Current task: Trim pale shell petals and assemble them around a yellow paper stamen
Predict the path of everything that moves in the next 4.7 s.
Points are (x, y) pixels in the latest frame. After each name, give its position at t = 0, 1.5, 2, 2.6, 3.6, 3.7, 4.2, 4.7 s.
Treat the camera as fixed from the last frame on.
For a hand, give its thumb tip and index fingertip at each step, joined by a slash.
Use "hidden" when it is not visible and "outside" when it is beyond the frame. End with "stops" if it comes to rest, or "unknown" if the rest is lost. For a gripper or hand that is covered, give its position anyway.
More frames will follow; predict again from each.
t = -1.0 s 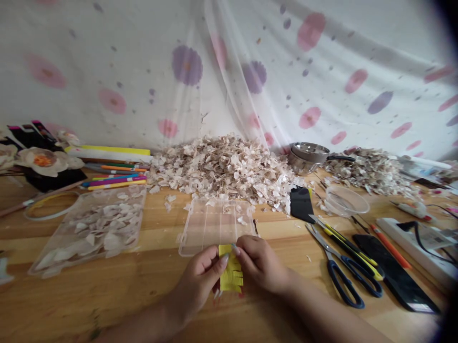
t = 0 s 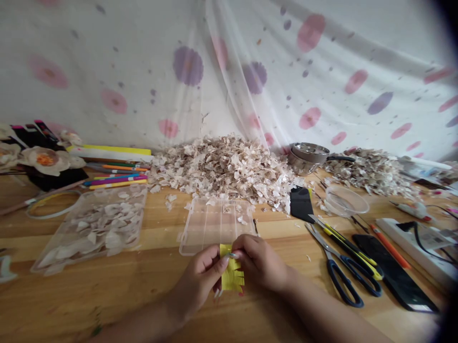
right hand: (233, 251)/(234, 258) (231, 251)/(232, 251) (233, 250)/(237, 262) (234, 252)/(234, 255) (233, 253)/(232, 257) (233, 251)/(234, 259) (233, 253)/(240, 269) (231, 250)/(234, 258)

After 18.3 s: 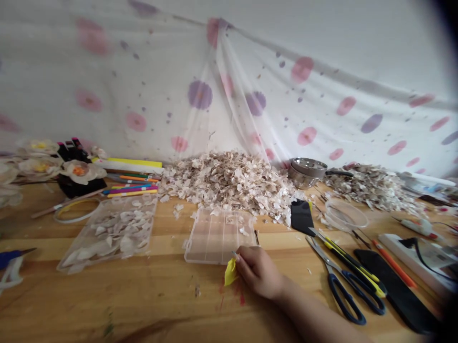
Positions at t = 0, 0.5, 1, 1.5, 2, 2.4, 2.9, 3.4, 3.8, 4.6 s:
yellow fringed paper strip: (230, 272) (234, 268) (236, 265) (236, 263) (225, 245) (230, 246) (226, 248) (226, 248) stops
right hand: (235, 256)/(242, 272) (240, 254)/(241, 266) (241, 254)/(240, 265) (246, 263)/(241, 265) (238, 255)/(234, 260) (240, 250)/(236, 256) (236, 253)/(234, 255) (237, 251)/(234, 255) (236, 250)/(237, 260) (242, 242)/(237, 250)

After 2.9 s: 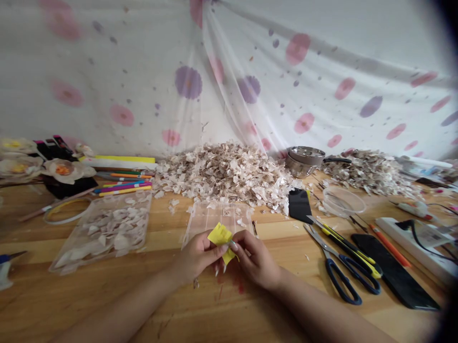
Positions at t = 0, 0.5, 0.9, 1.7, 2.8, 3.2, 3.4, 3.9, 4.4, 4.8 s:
left hand: (230, 245)/(227, 248) (233, 248)/(226, 255) (237, 254)/(230, 257) (230, 251)/(227, 257) (227, 247)/(223, 261) (228, 247)/(221, 262) (228, 247)/(221, 261) (231, 249)/(223, 262) (231, 248)/(222, 264) (229, 246)/(224, 258)
right hand: (233, 246)/(231, 248) (234, 244)/(231, 247) (232, 242)/(234, 252) (238, 234)/(234, 242) (231, 251)/(230, 246) (232, 249)/(231, 247) (232, 249)/(231, 249) (234, 245)/(233, 249) (234, 242)/(240, 256) (233, 242)/(234, 250)

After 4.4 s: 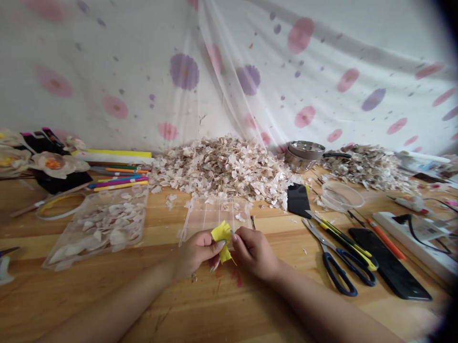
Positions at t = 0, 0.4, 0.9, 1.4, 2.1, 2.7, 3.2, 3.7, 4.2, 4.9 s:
left hand: (229, 243)/(220, 258) (227, 241)/(222, 252) (223, 235)/(219, 247) (223, 236)/(220, 246) (223, 238)/(219, 251) (224, 238)/(220, 249) (225, 238)/(220, 251) (226, 239)/(225, 248) (225, 242)/(228, 240) (227, 245)/(230, 239)
right hand: (232, 237)/(238, 251) (231, 237)/(232, 244) (242, 235)/(235, 231) (236, 241)/(233, 239) (236, 241)/(229, 237) (235, 241)/(230, 233) (235, 241)/(228, 242) (229, 233)/(233, 245) (231, 236)/(238, 246) (234, 234)/(238, 245)

